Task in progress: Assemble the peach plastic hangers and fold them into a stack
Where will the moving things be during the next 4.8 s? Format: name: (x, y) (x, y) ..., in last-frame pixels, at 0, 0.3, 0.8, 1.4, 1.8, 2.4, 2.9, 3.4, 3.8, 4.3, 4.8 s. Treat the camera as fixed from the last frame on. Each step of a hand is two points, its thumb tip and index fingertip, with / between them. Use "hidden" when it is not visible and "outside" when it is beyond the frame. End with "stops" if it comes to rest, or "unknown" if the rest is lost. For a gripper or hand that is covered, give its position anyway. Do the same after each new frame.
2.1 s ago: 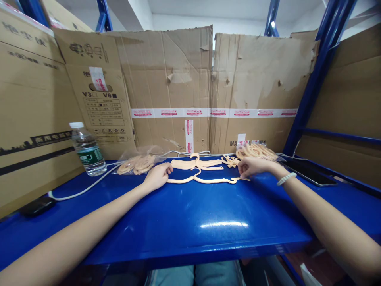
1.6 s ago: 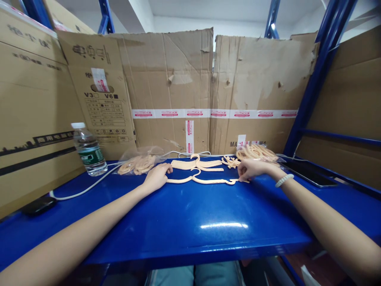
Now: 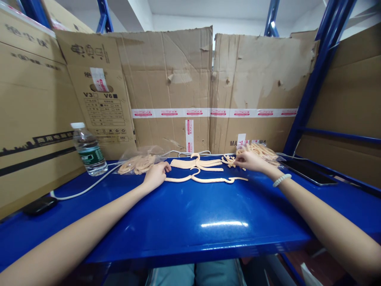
peach plastic hanger: (196, 162) (196, 162) (196, 162) (196, 162) (197, 162) (197, 163) (196, 161) (195, 149) (194, 154) stops
left hand: (160, 175)/(171, 172) (160, 175)/(171, 172) (161, 176)/(171, 172) (161, 175)/(172, 172) (163, 174)/(173, 168) (163, 170)/(171, 167) (170, 168)/(174, 162) (178, 167)/(182, 160) (181, 168)/(184, 171) (179, 167)/(179, 172) (179, 167)/(180, 172)
right hand: (233, 163)/(239, 167) (235, 159)/(237, 164) (235, 157)/(237, 161) (229, 165)/(227, 167) (225, 168)/(218, 168) (223, 171)/(219, 174) (225, 161)/(223, 160) (224, 157)/(228, 158) (225, 158)/(226, 156) (237, 162)/(234, 161) (235, 159)/(233, 161)

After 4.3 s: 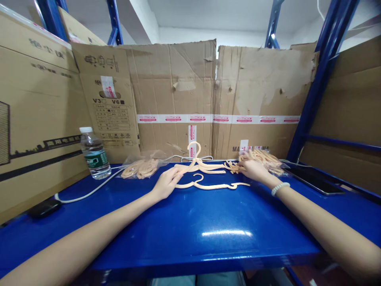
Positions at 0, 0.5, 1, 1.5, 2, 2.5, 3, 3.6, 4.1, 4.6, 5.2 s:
peach plastic hanger: (196, 160) (196, 159) (195, 159) (195, 158) (197, 160) (198, 164) (199, 166) (199, 166) (196, 161) (195, 173) (196, 184)
small peach plastic hook: hidden (241, 162) (243, 153) (238, 151) (233, 154) (237, 163) (235, 164) (235, 162) (237, 157) (236, 170) (238, 187)
left hand: (182, 172)/(182, 178) (182, 172)/(182, 178) (182, 172)/(182, 178) (182, 172)/(183, 177) (182, 173)/(184, 176) (183, 174)/(186, 177) (183, 176)/(183, 180) (183, 176)/(183, 180) (183, 175)/(186, 173) (175, 175)/(174, 179) (174, 188)/(173, 183)
right hand: (240, 168)/(237, 167) (238, 165)/(236, 167) (245, 151)/(244, 150) (243, 151)/(242, 152) (229, 164)/(231, 162) (227, 167)/(229, 168) (226, 173)/(229, 171) (226, 173)/(232, 170) (227, 162)/(228, 163) (240, 170)/(236, 169) (240, 189)/(239, 187)

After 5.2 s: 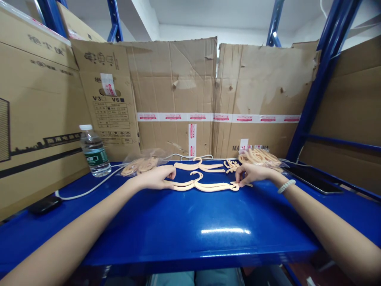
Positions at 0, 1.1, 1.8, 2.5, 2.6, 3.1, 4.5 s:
left hand: (174, 186)/(173, 181) (178, 189)/(180, 186) (176, 189)/(179, 187) (183, 189)/(188, 184) stops
right hand: (239, 188)/(238, 185) (245, 190)/(248, 185) (244, 189)/(245, 185) (245, 186)/(242, 181) (244, 186)/(240, 180) (239, 196)/(238, 191) unknown

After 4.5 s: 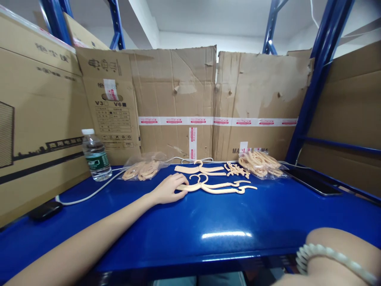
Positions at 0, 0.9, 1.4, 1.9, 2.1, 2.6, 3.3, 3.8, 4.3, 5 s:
small peach plastic hook: hidden hidden hidden hidden hidden (239, 159) (241, 158) (234, 165) (238, 159) (235, 165)
left hand: (186, 191)/(188, 188) (183, 185)/(185, 184) (179, 175)/(182, 174) (180, 175)/(183, 171) (179, 174)/(183, 171) (175, 176)/(179, 175) (176, 171)/(173, 172) (181, 172)/(176, 174) stops

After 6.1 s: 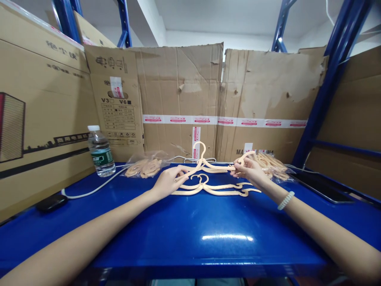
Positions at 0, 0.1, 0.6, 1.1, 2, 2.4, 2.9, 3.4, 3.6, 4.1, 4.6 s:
peach plastic hanger: (202, 160) (203, 164) (204, 181) (205, 190) (202, 187) stops
small peach plastic hook: (243, 156) (246, 155) (248, 176) (251, 195) (249, 190) stops
left hand: (187, 177)/(187, 174) (186, 176)/(187, 175) (181, 186)/(180, 188) (182, 196)/(181, 198) (217, 240)/(218, 237) (217, 239)/(221, 235) (215, 240)/(224, 236) (216, 240)/(224, 234) (217, 242)/(225, 236) (212, 228)/(222, 227) (186, 173)/(192, 170)
right hand: (232, 164)/(235, 163) (237, 161)/(236, 161) (251, 174)/(247, 173) (253, 196)/(254, 193) (210, 233)/(203, 220) (209, 228)/(219, 220) (219, 226)/(212, 222) (215, 220)/(210, 221) (217, 223)/(213, 221) (225, 217)/(208, 206) (234, 167)/(231, 169)

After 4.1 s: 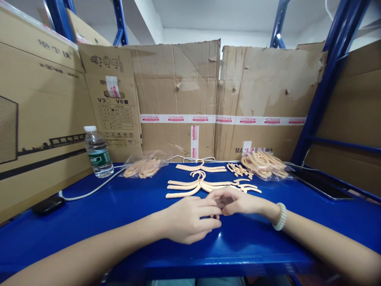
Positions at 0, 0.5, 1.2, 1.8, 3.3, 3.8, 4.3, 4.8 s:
peach plastic hanger: (201, 167) (201, 167) (201, 167) (201, 167) (198, 168) (193, 153) (200, 163) (202, 165)
small peach plastic hook: hidden hidden hidden (238, 169) (235, 163) (235, 163) (233, 157) (242, 162)
left hand: (211, 228)/(221, 227) (184, 173)/(190, 170) (181, 169)/(183, 167) (182, 172)/(184, 168) (177, 175)/(182, 174) (175, 172)/(179, 170) (177, 176)/(181, 174) (178, 176)/(181, 175)
right hand: (224, 217)/(206, 206) (233, 166)/(230, 168) (237, 162)/(232, 163) (242, 170)/(234, 171) (236, 160)/(235, 160) (239, 157)/(237, 156) (233, 166)/(235, 162) (232, 168)/(236, 169)

